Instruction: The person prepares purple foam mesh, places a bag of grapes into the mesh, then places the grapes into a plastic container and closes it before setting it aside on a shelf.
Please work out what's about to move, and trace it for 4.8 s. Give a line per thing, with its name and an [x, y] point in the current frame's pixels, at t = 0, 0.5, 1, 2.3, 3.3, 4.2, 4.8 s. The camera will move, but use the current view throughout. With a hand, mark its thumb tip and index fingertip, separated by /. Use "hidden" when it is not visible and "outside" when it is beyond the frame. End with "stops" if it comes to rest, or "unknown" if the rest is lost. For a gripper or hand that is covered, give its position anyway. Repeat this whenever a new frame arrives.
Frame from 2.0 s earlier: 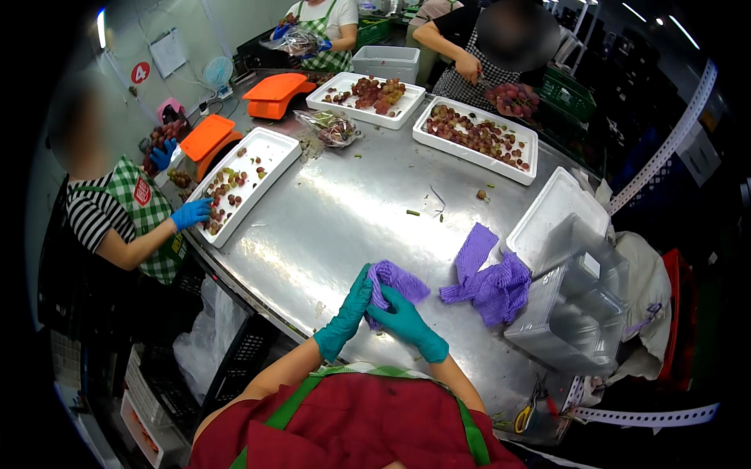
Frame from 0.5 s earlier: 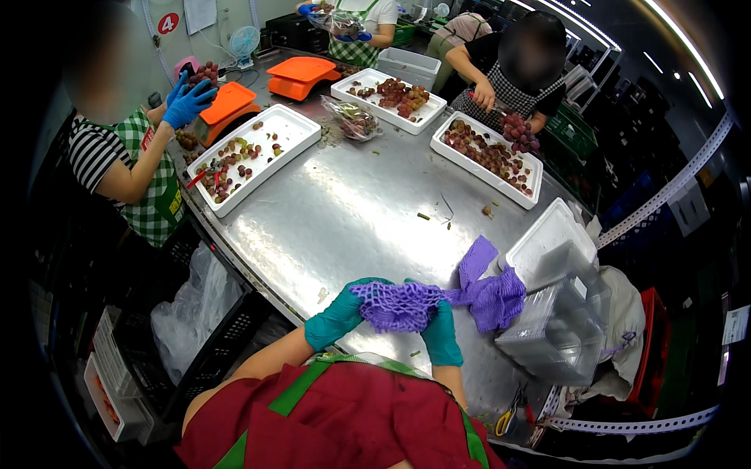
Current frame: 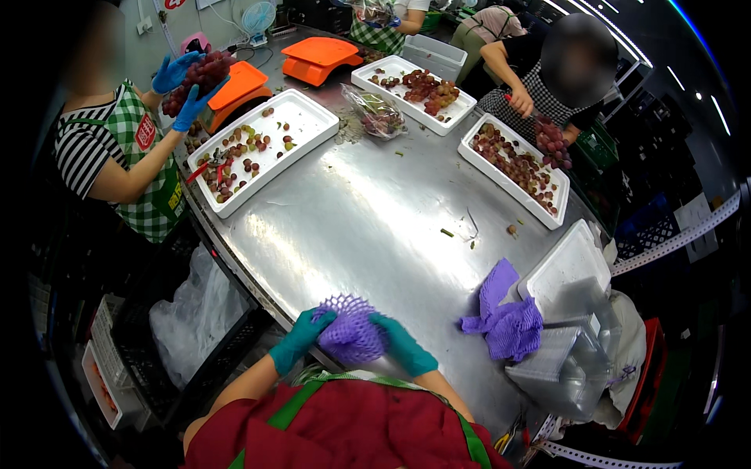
purple foam mesh sleeve: [349, 329] [324, 327] [325, 335] [324, 333] [326, 331] [325, 316] [327, 314]
left hand: [331, 313]/[335, 316] [306, 320]/[302, 315] [306, 331]/[303, 319] [306, 334]/[302, 319] [310, 324]/[305, 315] [302, 311]/[301, 305] [303, 309]/[302, 305]
right hand: [373, 315]/[361, 317] [381, 244]/[385, 236] [383, 236]/[384, 233] [395, 141]/[394, 122] [366, 251]/[360, 233] [381, 294]/[380, 281] [381, 291]/[380, 280]

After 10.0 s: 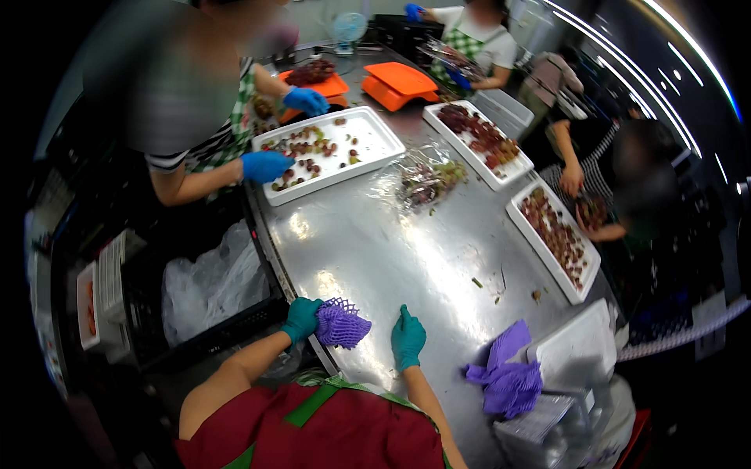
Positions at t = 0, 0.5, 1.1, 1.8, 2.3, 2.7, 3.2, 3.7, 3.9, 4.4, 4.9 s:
right hand: [401, 318]/[403, 307] [401, 317]/[401, 309] [400, 318]/[404, 308] [386, 355]/[389, 347] stops

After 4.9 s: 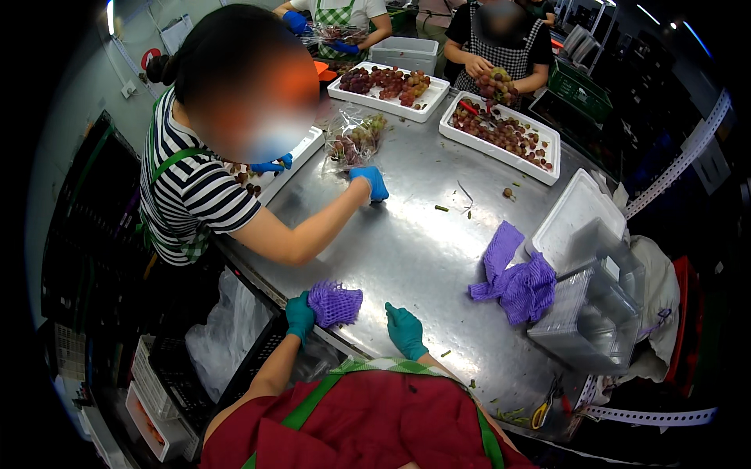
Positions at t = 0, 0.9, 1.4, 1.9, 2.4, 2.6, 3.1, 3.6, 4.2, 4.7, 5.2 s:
purple foam mesh sleeve: [336, 304] [335, 303] [335, 303] [335, 303] [336, 303] [336, 303] [335, 302] [336, 303] [346, 293] [406, 283] [414, 287]
left hand: [311, 300]/[311, 295] [309, 300]/[310, 296] [310, 301]/[311, 297] [310, 302]/[310, 298] [310, 301]/[310, 298] [311, 301]/[310, 298] [311, 300]/[310, 298] [311, 301]/[311, 298] [332, 282]/[335, 278] [394, 267]/[397, 268] [395, 269]/[393, 265]

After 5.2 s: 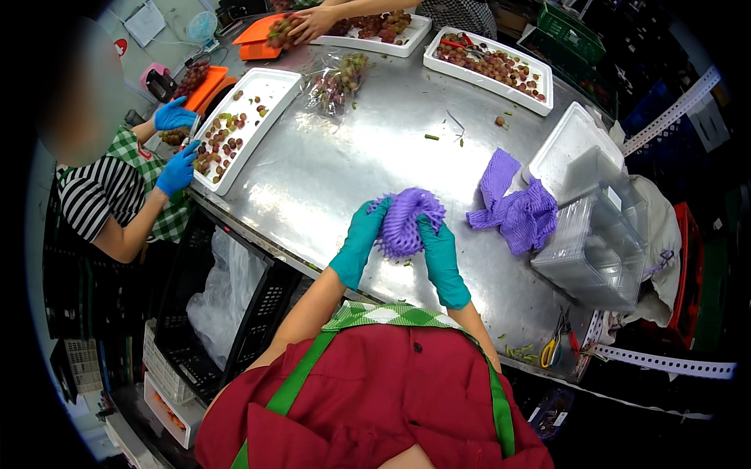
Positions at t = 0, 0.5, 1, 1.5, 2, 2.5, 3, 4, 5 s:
purple foam mesh sleeve: [407, 219] [432, 209] [426, 186] [431, 196] [430, 206] [419, 189] [424, 182] [421, 208] [404, 208]
left hand: [385, 201]/[383, 198] [403, 231]/[415, 220] [403, 182]/[413, 178] [402, 183]/[421, 183] [412, 191]/[432, 196] [387, 172]/[421, 177] [413, 187]/[431, 190] [422, 204]/[427, 194] [413, 202]/[427, 186]
right hand: [417, 220]/[417, 212] [435, 223]/[446, 201] [428, 228]/[428, 197] [441, 196]/[480, 182] [466, 173]/[464, 169] [447, 205]/[455, 200] [446, 208]/[475, 186] [424, 232]/[429, 205] [432, 200]/[449, 177]

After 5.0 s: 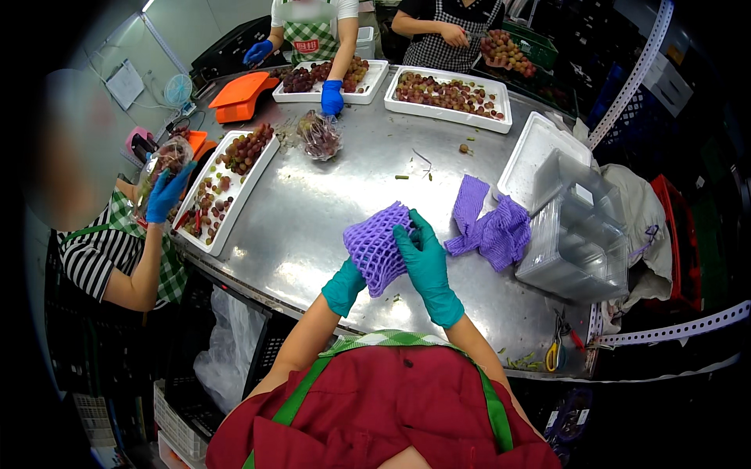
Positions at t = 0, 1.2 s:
purple foam mesh sleeve: [379, 245] [384, 272]
left hand: [387, 239]/[398, 223] [402, 305]/[416, 288]
right hand: [401, 233]/[413, 210] [388, 252]/[398, 218]

